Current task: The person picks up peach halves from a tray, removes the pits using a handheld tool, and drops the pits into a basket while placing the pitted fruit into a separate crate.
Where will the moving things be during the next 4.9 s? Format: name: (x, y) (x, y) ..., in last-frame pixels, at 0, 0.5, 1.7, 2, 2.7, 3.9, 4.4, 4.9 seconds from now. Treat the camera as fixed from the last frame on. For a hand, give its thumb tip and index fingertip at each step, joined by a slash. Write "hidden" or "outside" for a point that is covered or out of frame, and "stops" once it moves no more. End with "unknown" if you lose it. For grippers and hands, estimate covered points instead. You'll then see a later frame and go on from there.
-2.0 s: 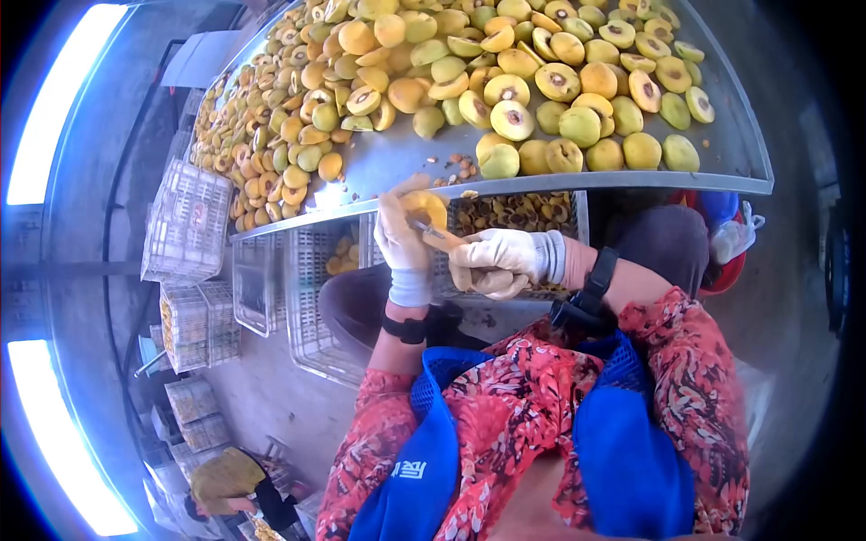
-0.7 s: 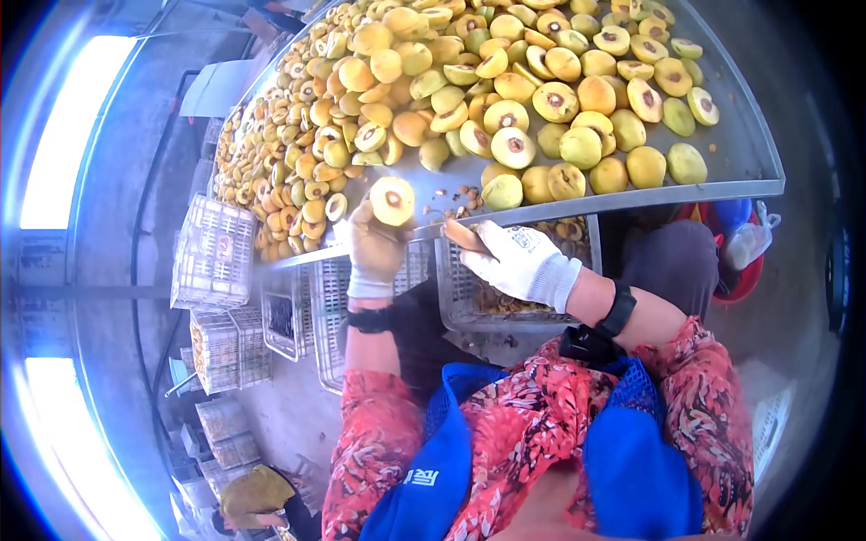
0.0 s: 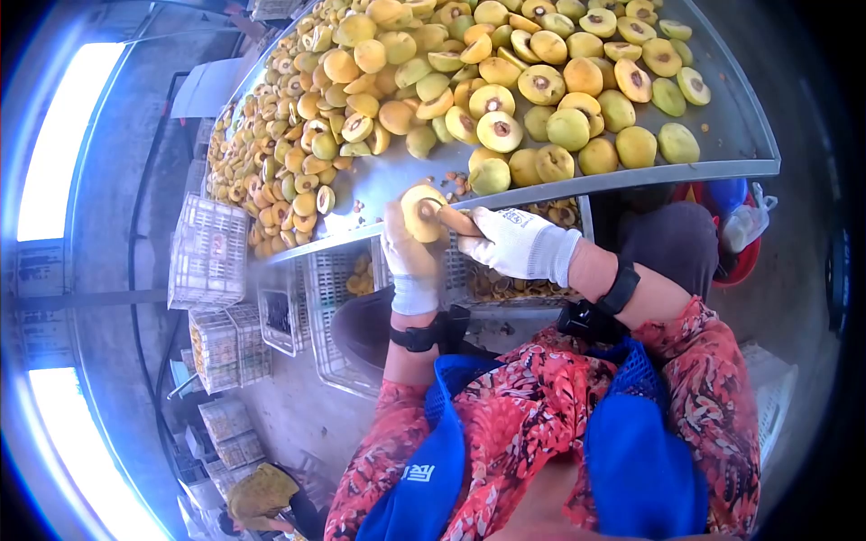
wooden-handled pitting tool: (456, 220) (459, 231) (460, 246) (460, 245) (460, 251) (459, 249) (428, 213) (441, 221)
pale yellow peach half: (424, 211) (430, 223) (430, 234) (429, 231) (433, 228) hidden hidden hidden
small yellow peach half: (325, 200) (325, 200) (325, 200) (325, 200) (325, 200) (338, 199) (393, 200) (411, 209)
left hand: (385, 198)/(415, 180) (382, 199)/(432, 197) (407, 225)/(419, 201) (416, 220)/(410, 203) (401, 218)/(426, 203) (346, 192)/(330, 191) (358, 185)/(388, 169) (380, 192)/(406, 184)
right hand: (462, 240)/(474, 224) (477, 248)/(487, 229) (465, 265)/(483, 257) (475, 262)/(488, 243) (461, 272)/(471, 269) (471, 260)/(487, 245) (433, 234)/(450, 223) (449, 240)/(458, 233)

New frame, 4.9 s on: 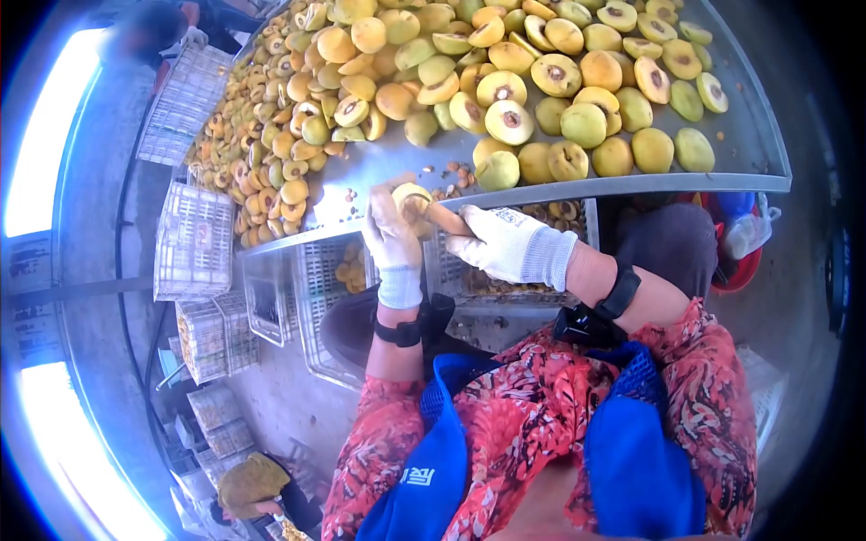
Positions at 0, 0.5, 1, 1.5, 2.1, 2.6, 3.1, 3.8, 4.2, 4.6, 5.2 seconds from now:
wooden-handled pitting tool: (445, 219) (444, 241) (442, 270) (507, 251) (518, 236) (486, 218) (487, 216) (487, 236) (484, 240) (473, 246) (479, 259)
small yellow peach half: (411, 204) (412, 219) (417, 241) (321, 262) hidden hidden hidden hidden hidden hidden hidden
green peach half: (497, 170) (497, 170) (497, 170) (497, 170) (477, 163) (453, 191) (456, 202) (450, 216) (449, 215) (446, 216) (453, 228)
left hand: (378, 186)/(406, 177) (383, 201)/(409, 191) (374, 212)/(430, 209) (300, 241)/(298, 235) (480, 146)/(471, 132) (407, 172)/(467, 160) (412, 184)/(461, 167) (415, 203)/(437, 174) (405, 198)/(438, 181) (413, 200)/(434, 185) (410, 208)/(455, 195)
right hand: (455, 242)/(462, 232) (443, 263)/(459, 273) (447, 289)/(464, 312) (514, 269)/(524, 246) (530, 251)/(546, 236) (493, 243)/(510, 223) (495, 238)/(509, 217) (485, 254)/(497, 267) (486, 265)/(496, 260) (476, 265)/(482, 263) (484, 273)/(494, 296)

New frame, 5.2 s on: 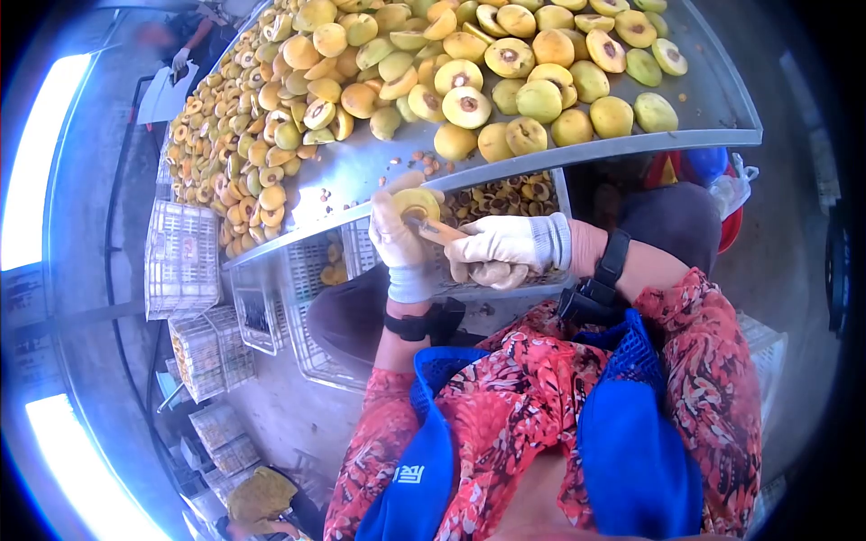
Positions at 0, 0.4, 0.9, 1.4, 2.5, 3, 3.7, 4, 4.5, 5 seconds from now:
wooden-handled pitting tool: (442, 235) (440, 262) (452, 227) (442, 188) (456, 220) (448, 251) (457, 222) (445, 203) (423, 201) (431, 226)
green peach half: (417, 210) (381, 208) hidden hidden hidden hidden hidden hidden hidden hidden
yellow-green peach half: (386, 123) (386, 123) (383, 118) (385, 155) (429, 185) (378, 190) hidden hidden hidden hidden
orange-yellow peach half: (359, 100) (359, 100) (359, 100) (359, 100) (359, 100) (359, 100) (364, 92) (351, 124) (395, 183) (411, 196)
left hand: (372, 193)/(417, 178) (341, 199)/(381, 178) (393, 130)/(359, 114) (356, 147)/(387, 128) (412, 172)/(430, 164) (335, 181)/(375, 158) (380, 106)/(355, 70) (343, 128)/(334, 99) (351, 176)/(369, 150) (380, 185)/(391, 165)
right hand: (448, 248)/(462, 271) (452, 279)/(458, 259) (448, 244)/(465, 256) (447, 210)/(462, 202) (462, 241)/(471, 259) (459, 272)/(469, 253) (464, 235)/(484, 220) (456, 220)/(474, 205) (430, 222)/(448, 205) (438, 245)/(456, 262)

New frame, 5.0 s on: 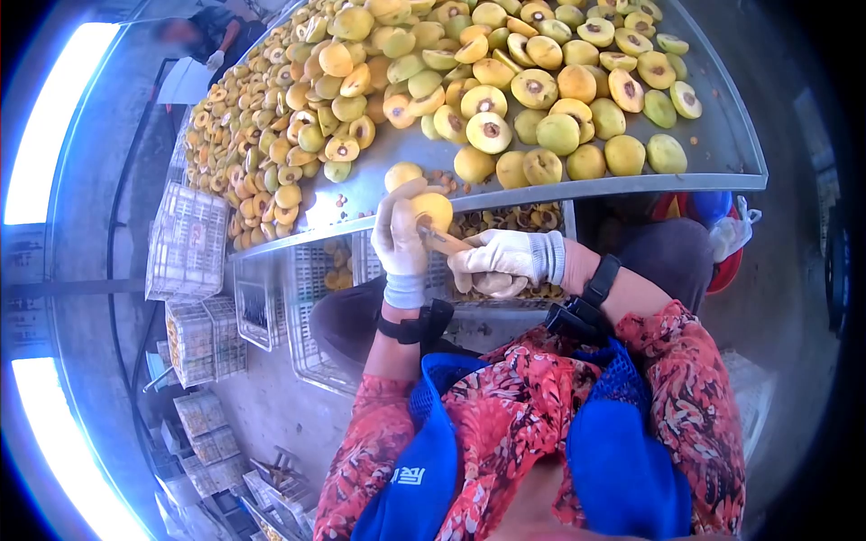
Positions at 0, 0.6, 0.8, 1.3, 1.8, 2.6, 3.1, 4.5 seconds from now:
wooden-handled pitting tool: (447, 243) (475, 251) (468, 249) (451, 198) (452, 214) hidden hidden (460, 239)
golden peach half: (403, 177) (403, 177) (407, 176) (414, 180) (425, 189) (435, 215) hidden hidden
yellow peach half with dark pit: (342, 147) (342, 147) (342, 147) (342, 147) (342, 147) hidden hidden (358, 132)
left hand: (404, 199)/(414, 181) (342, 213)/(304, 196) (422, 177)/(391, 147) (380, 175)/(405, 144) (384, 176)/(403, 160) (428, 209)/(435, 191) (653, 393)/(679, 385) (365, 149)/(346, 138)
right hand: (451, 262)/(466, 280) (487, 264)/(500, 246) (481, 262)/(495, 245) (454, 222)/(470, 204) (455, 235)/(468, 235) (448, 281)/(456, 287) (490, 274)/(492, 263) (460, 254)/(468, 268)

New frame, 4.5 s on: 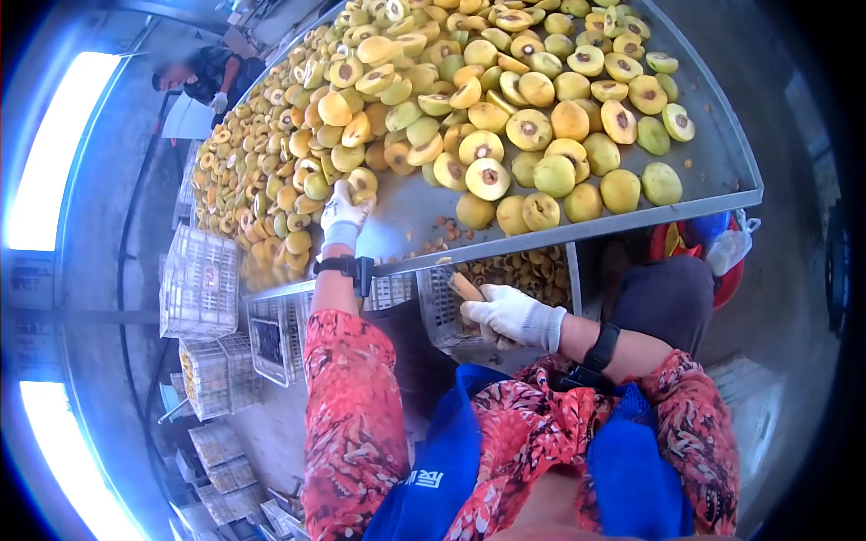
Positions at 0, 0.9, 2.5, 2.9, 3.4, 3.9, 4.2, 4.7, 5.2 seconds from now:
wooden-handled pitting tool: (464, 288) (430, 283) (464, 299) (473, 278) (452, 298) (444, 293) (448, 282) (448, 289) (448, 298)
yellow peach half with dark pit: (361, 184) (400, 266) (328, 303) hidden hidden hidden hidden hidden hidden
small green peach half: (344, 219) (344, 219) (344, 219) (342, 212) (364, 234) (400, 265) (414, 273) stops
left hand: (369, 198)/(350, 187) (356, 258)/(385, 238) (321, 280)/(309, 275) (352, 208)/(329, 203) (340, 231)/(364, 206) (366, 258)/(388, 230) (382, 271)/(399, 238) (387, 258)/(402, 242) (390, 266)/(401, 248)
right hand: (464, 304)/(473, 314) (436, 305)/(452, 294) (459, 309)/(472, 327) (470, 296)/(486, 294) (457, 312)/(466, 331) (447, 316)/(454, 317) (453, 301)/(465, 290) (449, 311)/(462, 310) (447, 322)/(461, 329)

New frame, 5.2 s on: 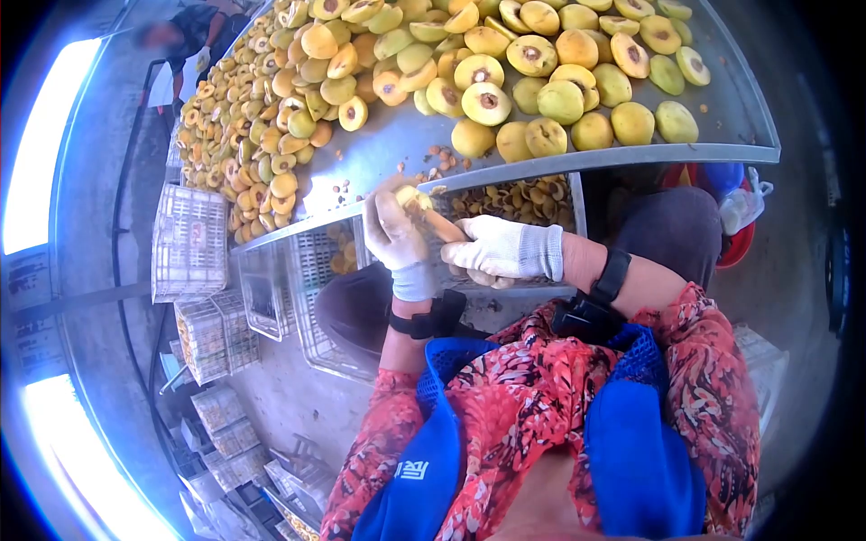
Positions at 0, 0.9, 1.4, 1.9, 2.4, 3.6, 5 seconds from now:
wooden-handled pitting tool: (442, 227) (439, 244) (471, 220) (451, 198) (438, 209) (476, 218) (459, 186)
yellow peach half: hidden hidden hidden (365, 129) (407, 185) hidden hidden
large golden peach half: hidden hidden hidden hidden hidden (387, 164) (424, 174)
left hand: (376, 192)/(389, 175) (355, 193)/(387, 178) (338, 121)/(327, 124) (369, 120)/(369, 113) (363, 170)/(401, 159) (367, 178)/(327, 164) (375, 166)/(418, 141)
right hand: (443, 255)/(458, 263) (444, 258)/(451, 243) (466, 230)/(473, 255) (453, 222)/(465, 230) (447, 231)/(463, 218) (490, 236)/(501, 219) (461, 210)/(465, 201)

